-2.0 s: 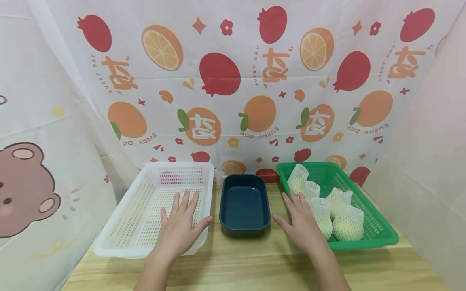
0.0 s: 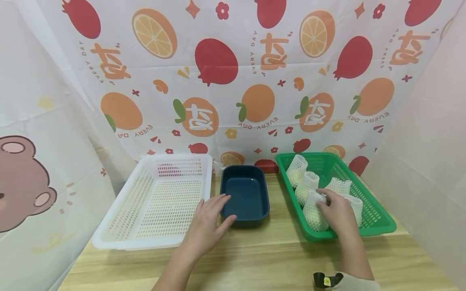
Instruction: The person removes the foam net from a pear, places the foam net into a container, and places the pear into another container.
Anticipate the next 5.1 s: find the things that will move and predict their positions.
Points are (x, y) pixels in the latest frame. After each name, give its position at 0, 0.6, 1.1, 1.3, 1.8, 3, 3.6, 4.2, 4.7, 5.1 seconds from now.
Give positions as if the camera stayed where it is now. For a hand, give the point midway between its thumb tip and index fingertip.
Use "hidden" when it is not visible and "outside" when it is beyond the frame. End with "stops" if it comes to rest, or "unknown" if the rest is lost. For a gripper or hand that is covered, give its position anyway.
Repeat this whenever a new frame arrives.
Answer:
yellow pear: (315, 217) (319, 207) (303, 214) (286, 221) (259, 235) (244, 255) (245, 256) (238, 261) stops
white foam net: (315, 210) (319, 199) (304, 204) (287, 212) (259, 227) (245, 247) (245, 249) (239, 252) (236, 253) (236, 253)
left hand: (222, 207) (241, 217) (256, 224) (254, 221) (252, 226) (240, 256) (241, 256) (229, 243) (224, 245) (225, 243)
right hand: (306, 198) (318, 184) (301, 188) (280, 195) (247, 215) (233, 239) (236, 248) (233, 249) (232, 246) (229, 245)

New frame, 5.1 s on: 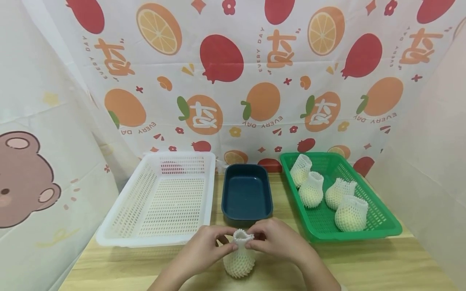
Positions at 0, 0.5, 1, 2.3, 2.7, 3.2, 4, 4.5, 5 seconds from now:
white foam net: (240, 254) (239, 253) (240, 253) (241, 251) (240, 252) (241, 250) (242, 244) (241, 239) (241, 239)

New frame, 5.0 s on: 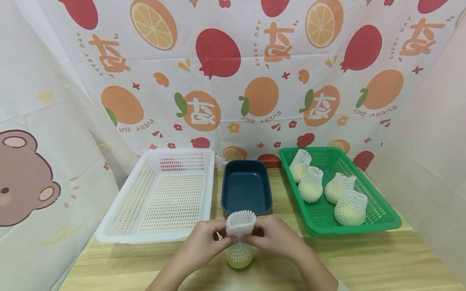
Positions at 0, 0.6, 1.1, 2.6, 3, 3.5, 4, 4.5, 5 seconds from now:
white foam net: (240, 235) (238, 228) (235, 216) (239, 218) (247, 198) (248, 194) (250, 198) (244, 200) (245, 204)
left hand: (226, 239) (226, 230) (224, 226) (210, 214) (211, 198) (230, 202) (235, 204) (235, 216) (236, 215)
right hand: (229, 238) (225, 233) (221, 229) (240, 223) (249, 200) (248, 196) (245, 199) stops

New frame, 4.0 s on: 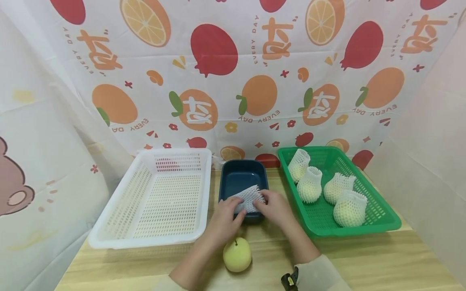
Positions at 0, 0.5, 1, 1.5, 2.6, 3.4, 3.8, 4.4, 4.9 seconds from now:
white foam net: (248, 200) (242, 202) (243, 206) (241, 205) (239, 205) (237, 204) (238, 205) (244, 206) (244, 206)
left hand: (233, 206) (233, 218) (233, 217) (235, 218) (234, 216) (234, 217) (236, 209) (232, 217) (231, 232)
right hand: (243, 201) (240, 202) (242, 202) (239, 203) (234, 199) (235, 209) (233, 204) (227, 238) (225, 249)

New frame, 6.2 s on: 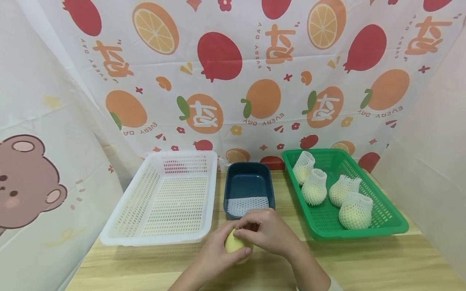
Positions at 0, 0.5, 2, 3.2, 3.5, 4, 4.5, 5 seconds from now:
yellow pear: (237, 245) (220, 235) (190, 216) (191, 223) (192, 223) (194, 222) stops
left hand: (238, 236) (213, 221) (179, 200) (182, 212) (182, 214) (181, 213) (183, 212) (186, 208)
right hand: (221, 234) (207, 219) (174, 216) (179, 219) (179, 219) (179, 217) (205, 211) (242, 190)

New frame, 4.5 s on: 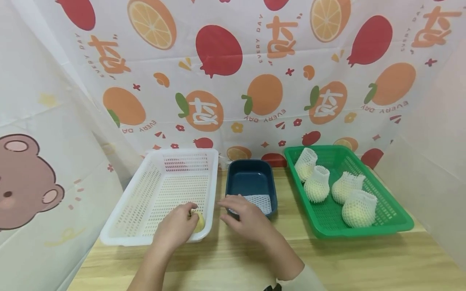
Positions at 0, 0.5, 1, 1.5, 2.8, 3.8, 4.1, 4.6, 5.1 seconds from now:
pear wrapped in white foam net: (359, 209) (359, 209) (359, 209) (359, 209) (356, 206) (310, 215) (297, 222) (276, 236) (264, 245)
left hand: (184, 211) (186, 207) (202, 200) (250, 210) (309, 228) (292, 213) (284, 217) (268, 233) (253, 245)
right hand: (206, 211) (243, 189) (294, 179) (340, 179) (348, 192) (300, 201) (284, 209) (262, 222) (249, 233)

